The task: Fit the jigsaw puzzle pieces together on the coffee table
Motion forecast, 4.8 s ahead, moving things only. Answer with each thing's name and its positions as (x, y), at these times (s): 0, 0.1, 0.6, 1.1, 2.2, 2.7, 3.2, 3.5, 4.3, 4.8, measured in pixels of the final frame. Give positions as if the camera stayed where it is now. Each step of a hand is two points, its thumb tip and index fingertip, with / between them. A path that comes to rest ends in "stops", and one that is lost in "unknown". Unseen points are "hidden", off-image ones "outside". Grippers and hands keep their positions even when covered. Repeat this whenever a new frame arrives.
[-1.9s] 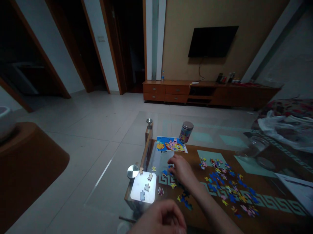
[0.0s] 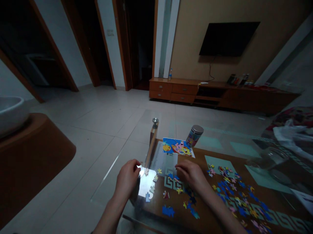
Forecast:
left hand: (137, 169)/(140, 167) (138, 171)/(141, 168) (144, 173)/(148, 168) stops
right hand: (178, 168)/(175, 170) (169, 167)/(166, 168) (158, 167)/(155, 167) (155, 172)/(153, 169) (158, 170)/(153, 168) (158, 170)/(153, 169) (157, 170)/(153, 170) (157, 170)/(153, 169) (154, 170)/(152, 170) (154, 171)/(151, 170)

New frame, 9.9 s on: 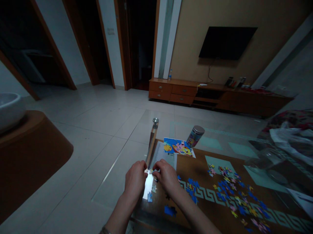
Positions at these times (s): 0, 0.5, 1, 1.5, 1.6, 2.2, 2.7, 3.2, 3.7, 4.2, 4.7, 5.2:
right hand: (156, 172)/(154, 171) (155, 170)/(152, 170) (155, 170)/(153, 170) (170, 163)/(168, 163) (176, 164)/(174, 164) (193, 170)/(190, 170) (201, 180)/(196, 182) (187, 188)/(183, 189) (197, 189)/(194, 193) (202, 180)/(196, 182) (198, 186)/(191, 187) (199, 186)/(192, 187)

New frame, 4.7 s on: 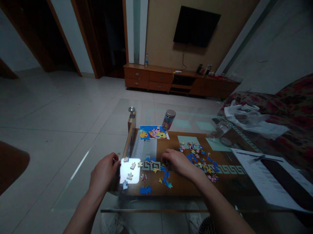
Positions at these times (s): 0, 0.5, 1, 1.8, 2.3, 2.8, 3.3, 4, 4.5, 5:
right hand: (170, 162)/(164, 164) (171, 162)/(165, 164) (170, 163)/(167, 164) (126, 158)/(121, 159) (128, 167)/(127, 167) (132, 167)/(130, 167) (129, 157)/(125, 158) (126, 157)/(123, 157) (128, 158)/(125, 157) (155, 176)/(149, 177)

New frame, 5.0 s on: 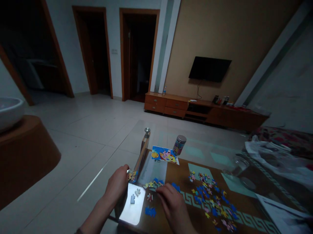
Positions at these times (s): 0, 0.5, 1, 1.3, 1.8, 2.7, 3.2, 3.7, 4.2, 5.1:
right hand: (161, 197)/(155, 196) (176, 201)/(170, 204) (170, 204)/(165, 206) (171, 205)/(165, 208) (170, 206)/(165, 209) (162, 198)/(156, 200) (145, 181)/(138, 182) (139, 180)/(134, 183) (146, 186)/(143, 186) (137, 174)/(134, 173)

